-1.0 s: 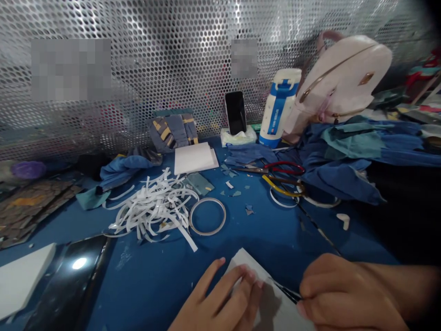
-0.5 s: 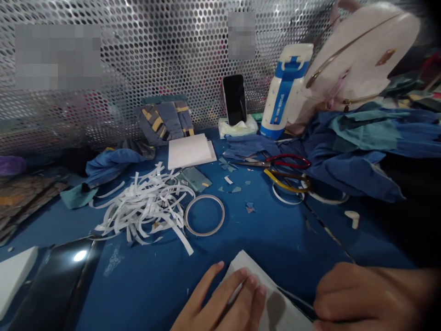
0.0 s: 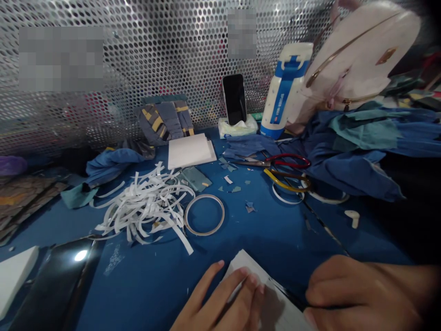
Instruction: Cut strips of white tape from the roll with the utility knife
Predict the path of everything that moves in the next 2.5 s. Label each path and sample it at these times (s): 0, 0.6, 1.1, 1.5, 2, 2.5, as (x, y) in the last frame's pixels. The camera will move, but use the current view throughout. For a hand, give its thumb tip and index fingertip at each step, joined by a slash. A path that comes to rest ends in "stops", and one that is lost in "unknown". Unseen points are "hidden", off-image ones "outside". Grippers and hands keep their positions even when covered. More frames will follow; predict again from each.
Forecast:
yellow and black utility knife: (298, 302) (292, 296) (291, 297) (289, 294) (291, 295) (387, 312)
left hand: (251, 316)/(261, 292) (250, 311)/(262, 295) (249, 315)/(260, 294) (251, 319)/(262, 294) (253, 314)/(262, 291) (249, 299)/(258, 287)
right hand: outside outside/(316, 330) outside outside/(318, 330) outside/(318, 326) (316, 302)/(313, 303)

